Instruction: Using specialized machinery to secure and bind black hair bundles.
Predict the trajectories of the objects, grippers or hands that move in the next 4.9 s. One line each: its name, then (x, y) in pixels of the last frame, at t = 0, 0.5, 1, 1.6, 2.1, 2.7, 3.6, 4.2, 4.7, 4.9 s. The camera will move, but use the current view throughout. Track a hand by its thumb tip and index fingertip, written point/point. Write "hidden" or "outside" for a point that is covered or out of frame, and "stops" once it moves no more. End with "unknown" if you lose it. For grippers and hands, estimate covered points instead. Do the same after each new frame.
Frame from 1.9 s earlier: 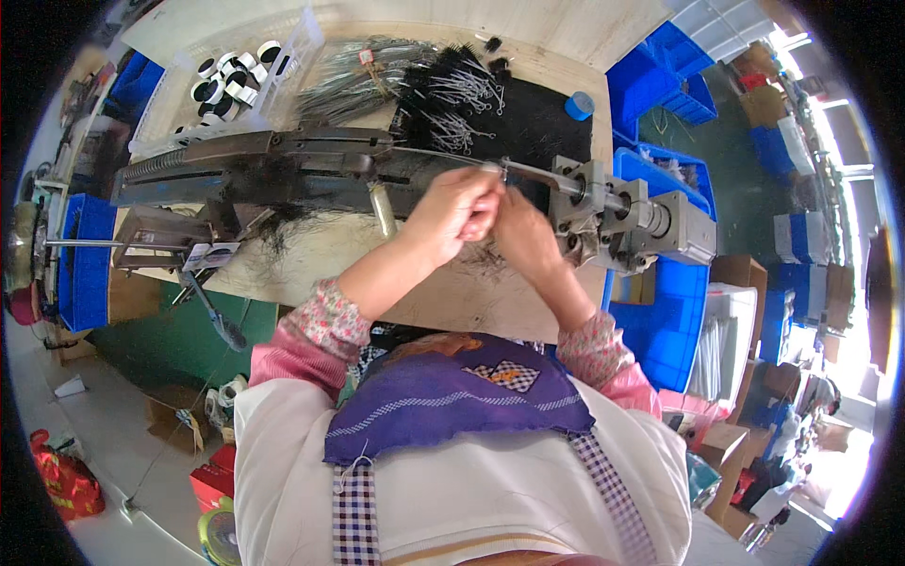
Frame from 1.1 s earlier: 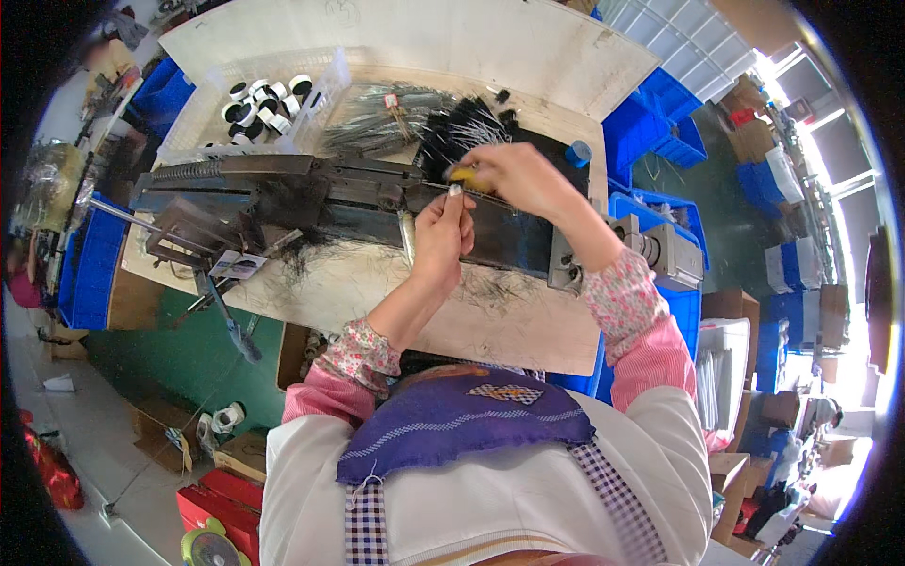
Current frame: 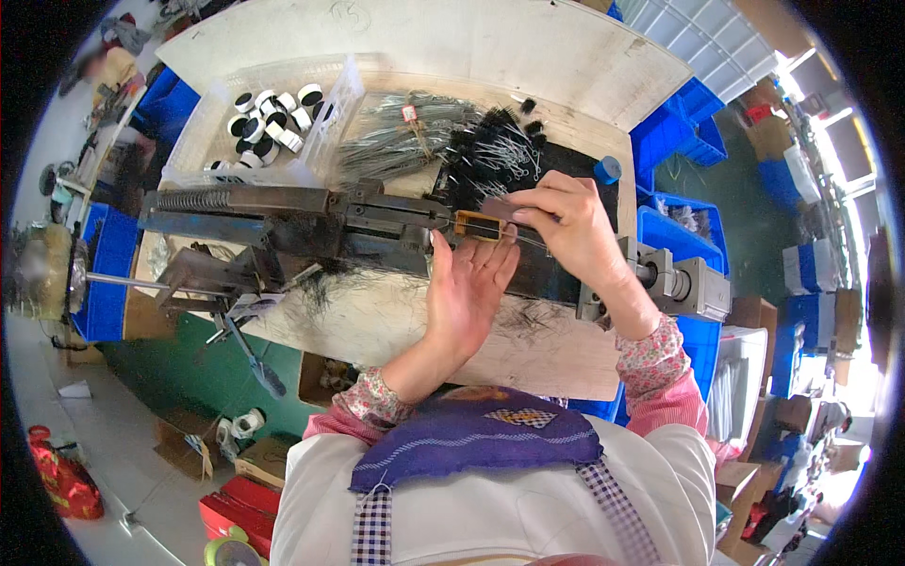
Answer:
small yellow bristle holder: (479, 226) (474, 221) (475, 220) (471, 234) (540, 274) stops
flat rectangular metal plate: (502, 209) (507, 200) (514, 189) hidden hidden hidden (481, 370) (513, 266) (496, 342) (501, 368)
machine clamp lever with silver handle: (443, 294) (443, 294) (443, 294) (443, 294) (443, 294) (443, 294) (443, 294) (354, 271) stops
left hand: (431, 227)/(496, 221) (429, 221)/(492, 216) (416, 222)/(486, 219) (430, 220)/(471, 225) (458, 364)/(479, 348) (316, 282)/(305, 289) (399, 322)/(407, 299) (335, 264)/(334, 291) (463, 319)/(462, 306) (467, 266)/(468, 233)
right hand: (521, 217)/(513, 203) (514, 226)/(505, 216) (525, 192)/(520, 176) (506, 258)/(507, 216) (589, 370)/(603, 333) (429, 308)/(412, 271) (464, 384)/(465, 360) (540, 259)/(537, 254) (494, 353)/(506, 330) (565, 216)/(569, 222)

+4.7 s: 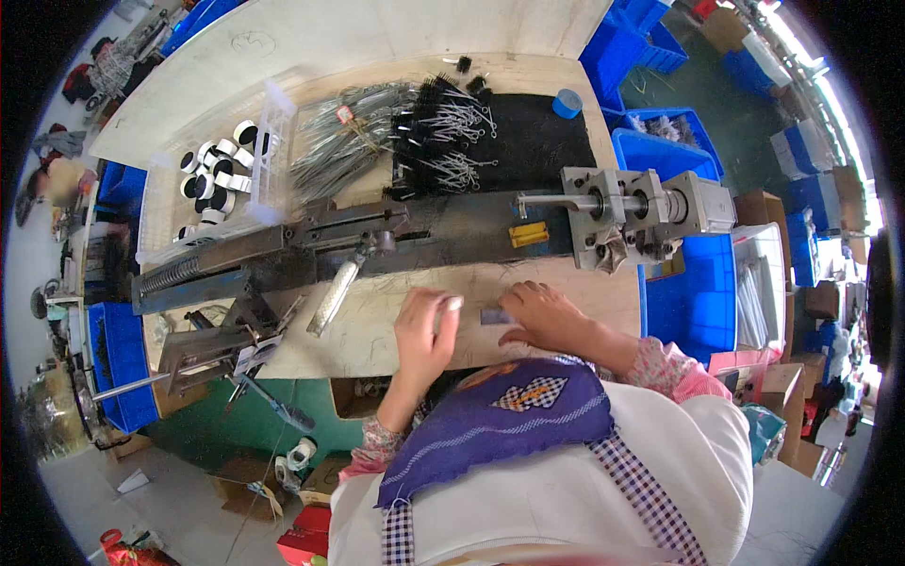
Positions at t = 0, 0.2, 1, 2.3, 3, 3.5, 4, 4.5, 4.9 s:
flat rectangular metal plate: (501, 316) (511, 342) stops
bunch of black wire-stem brushes: (441, 137) (441, 137) (441, 137) (406, 163) (391, 171) (428, 127) (568, 180) (631, 215) (599, 212)
left hand: (456, 307)/(451, 294) (445, 252)/(433, 219) (438, 273)/(426, 236) (397, 169)/(356, 150) (375, 171)/(348, 158) (350, 180)/(328, 171) (312, 183)/(303, 172) (307, 177)/(300, 169) (288, 189)/(280, 174)
right hand: (500, 328)/(505, 302) (524, 171)/(531, 175) (441, 31)/(449, 35) (431, 206)/(383, 128) (424, 197)/(369, 136) (467, 149)/(411, 85) (764, 178)/(784, 152) (618, 235)/(649, 211) (585, 232)/(620, 208)

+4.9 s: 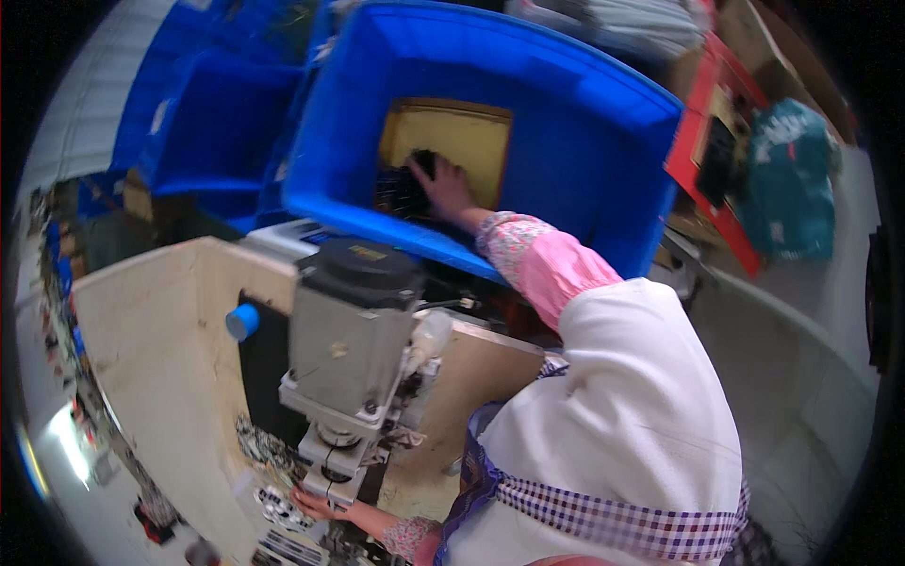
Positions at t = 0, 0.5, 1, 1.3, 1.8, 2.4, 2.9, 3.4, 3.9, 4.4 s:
flat rectangular metal plate: (457, 460) (457, 460) (457, 460) (457, 460) (457, 460) (457, 460) (443, 462) (441, 442) stops
bunch of black wire-stem brushes: (406, 188) (438, 184) (438, 184) (438, 184) (438, 184) (438, 184) hidden hidden hidden hidden
bundle of silver wires: (269, 456) (269, 456) (269, 456) (269, 456) (269, 456) (269, 456) (269, 456) (269, 456) (294, 450) (295, 452)
silver wire bundle with red tag: (257, 436) (257, 436) (257, 436) (257, 436) (257, 436) (257, 436) (257, 436) (257, 436) (258, 451) (252, 457)
right hand: (426, 208)/(409, 158) (517, 157)/(527, 102) (684, 139)/(724, 145) (687, 135)/(723, 144) (686, 135)/(729, 141) (679, 126)/(709, 134) (462, 458)/(442, 462) (317, 526)/(297, 515) (267, 422)/(264, 407) (292, 435)/(268, 416)

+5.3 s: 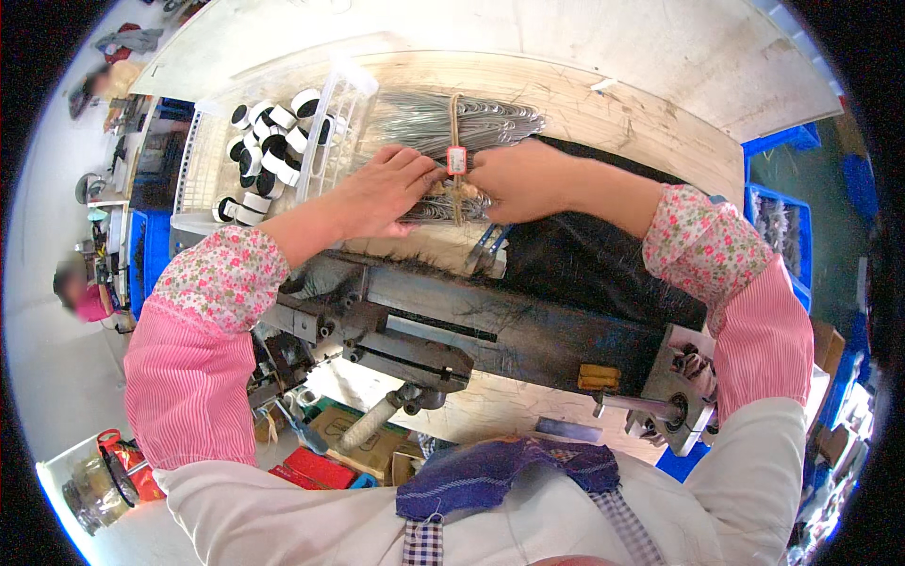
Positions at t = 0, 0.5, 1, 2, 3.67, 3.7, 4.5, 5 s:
flat rectangular metal plate: (568, 429) (568, 429) (568, 429) (568, 429) (568, 429) (568, 429) (562, 425) (591, 422)
bundle of silver wires: (427, 202) (427, 208) (417, 201) (423, 192) (596, 302) (646, 362) (504, 375) (504, 406)
left hand: (406, 225)/(439, 168) (410, 230)/(431, 171) (398, 229)/(409, 166) (408, 215)/(414, 168) (525, 322)/(558, 202) (562, 376)/(616, 253) (489, 393)/(500, 351) (486, 416)/(512, 381)
right hand: (489, 218)/(483, 180) (461, 151)/(450, 89) (463, 136)/(463, 74) (501, 150)/(501, 145) (643, 371)/(636, 324) (684, 458)/(682, 398) (568, 439)/(586, 421) (600, 437)/(609, 427)

